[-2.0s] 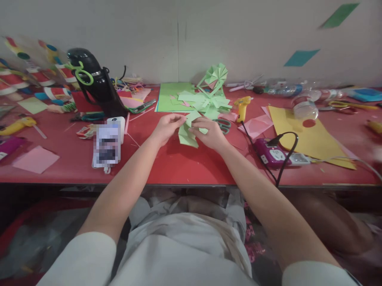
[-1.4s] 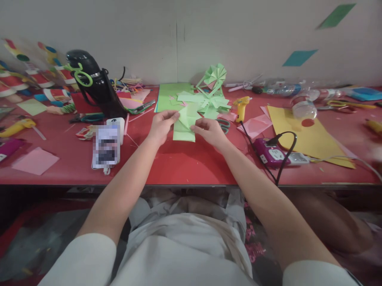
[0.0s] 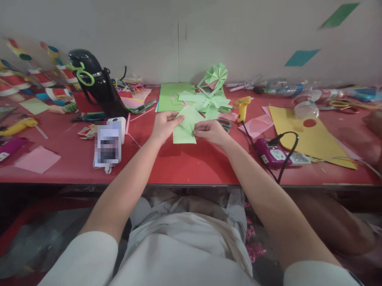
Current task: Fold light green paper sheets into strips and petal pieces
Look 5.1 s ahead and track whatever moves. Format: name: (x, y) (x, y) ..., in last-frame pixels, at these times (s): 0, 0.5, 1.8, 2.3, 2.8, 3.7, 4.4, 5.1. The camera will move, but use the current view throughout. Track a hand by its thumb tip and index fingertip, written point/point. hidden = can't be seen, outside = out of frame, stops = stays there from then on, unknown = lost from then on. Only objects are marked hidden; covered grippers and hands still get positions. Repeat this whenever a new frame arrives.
light green folded paper piece: (186, 126) (185, 126) (188, 126) (188, 126) (190, 129) (186, 126) (193, 119) (193, 139)
left hand: (187, 116)/(183, 116) (186, 116)/(183, 116) (185, 119)/(180, 116) (189, 125)/(186, 119) (193, 128)/(189, 123) (184, 114)/(183, 117) (186, 126)/(187, 121) (192, 128)/(189, 118)
right hand: (192, 134)/(193, 131) (192, 136)/(193, 130) (190, 132)/(196, 129) (190, 133)/(197, 130) (188, 128)/(190, 131) (187, 131)/(196, 137) (202, 115)/(198, 117) (196, 135)/(188, 121)

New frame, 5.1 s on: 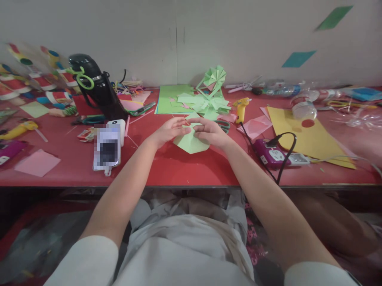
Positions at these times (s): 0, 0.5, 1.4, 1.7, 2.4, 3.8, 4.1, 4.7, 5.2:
light green folded paper piece: (192, 141) (187, 146) (189, 136) (183, 136) (186, 135) (186, 137) (186, 137) (192, 139) (191, 140)
left hand: (191, 129)/(188, 120) (190, 141)/(186, 138) (187, 131)/(186, 128) (185, 125)/(184, 125) (184, 124)/(185, 126) (183, 121)/(185, 124) (186, 128)/(187, 123) (193, 134)/(190, 130) (189, 132)/(194, 129)
right hand: (194, 137)/(187, 123) (190, 139)/(189, 130) (192, 129)/(192, 126) (190, 131)/(185, 125) (189, 130)/(188, 124) (196, 134)/(185, 128) (192, 129)/(186, 126) (194, 127)/(197, 129) (191, 128)/(197, 132)

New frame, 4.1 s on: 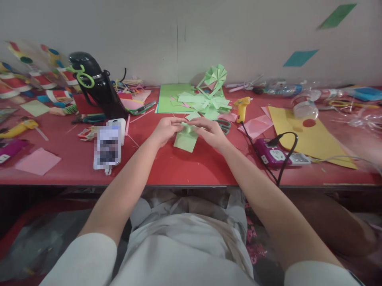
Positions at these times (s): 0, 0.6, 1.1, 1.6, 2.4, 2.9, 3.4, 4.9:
left hand: (187, 127)/(188, 122) (194, 133)/(190, 129) (189, 131)/(194, 128) (192, 132)/(194, 128) (188, 127)/(190, 122) (186, 130)/(191, 127) (191, 130)/(191, 127) (184, 125)/(184, 123)
right hand: (193, 128)/(187, 125) (195, 127)/(198, 129) (191, 127)/(198, 131) (191, 126)/(199, 131) (188, 135)/(189, 131) (191, 129)/(191, 130) (191, 128)/(192, 131) (194, 124)/(198, 131)

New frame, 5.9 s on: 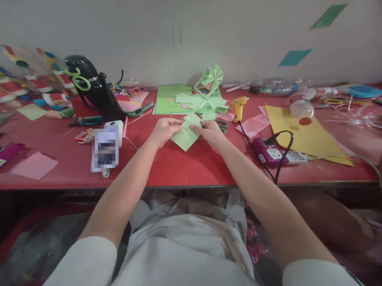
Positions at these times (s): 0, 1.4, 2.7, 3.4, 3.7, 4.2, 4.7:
light green folded paper piece: (187, 133) (185, 133) (186, 141) (183, 142) (182, 141) (184, 133) (190, 118)
left hand: (185, 127)/(185, 124) (189, 129)/(187, 125) (193, 130)/(189, 129) (189, 123)/(181, 133) (189, 122)/(181, 132) (190, 127)/(186, 128) (182, 121)/(180, 116)
right hand: (189, 125)/(195, 132) (189, 126)/(197, 132) (188, 128)/(196, 133) (186, 131)/(194, 135) (186, 128)/(194, 136) (189, 125)/(193, 132) (201, 113)/(197, 123)

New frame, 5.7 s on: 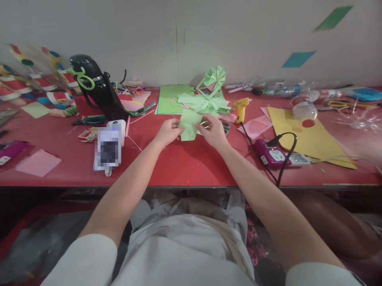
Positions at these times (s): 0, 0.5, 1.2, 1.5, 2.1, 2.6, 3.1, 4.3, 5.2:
left hand: (184, 130)/(186, 126) (184, 130)/(185, 124) (185, 130)/(188, 125) (185, 126)/(187, 123) (187, 126)/(190, 122) (184, 128)/(186, 120) (184, 129)/(187, 120) (186, 129)/(188, 118) (183, 130)/(184, 118)
right hand: (194, 124)/(196, 117) (198, 124)/(199, 123) (191, 129)/(188, 128) (190, 131)/(185, 130) (188, 132)/(184, 131) (195, 128)/(196, 116) (200, 129)/(195, 124) (193, 132)/(185, 125) (190, 129)/(190, 125)

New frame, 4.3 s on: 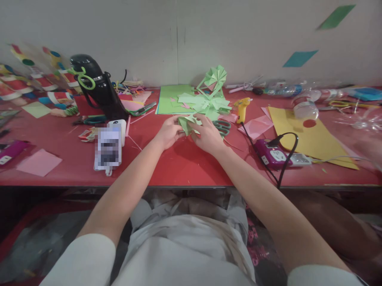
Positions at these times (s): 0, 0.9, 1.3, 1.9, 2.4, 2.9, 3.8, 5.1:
light green folded paper piece: (187, 126) (187, 124) (186, 127) (192, 130) (193, 128) stops
left hand: (186, 129)/(189, 117) (183, 130)/(184, 117) (182, 131)/(187, 122) (186, 137)/(194, 127) (188, 130)/(187, 123) (188, 129)/(188, 125) (192, 130)/(190, 125) (188, 129)/(186, 124)
right hand: (194, 132)/(186, 125) (191, 129)/(190, 125) (191, 130)/(191, 123) (190, 127)/(200, 131) (192, 126)/(198, 129) (190, 132)/(194, 126) (192, 126)/(194, 128) (193, 129)/(193, 130)

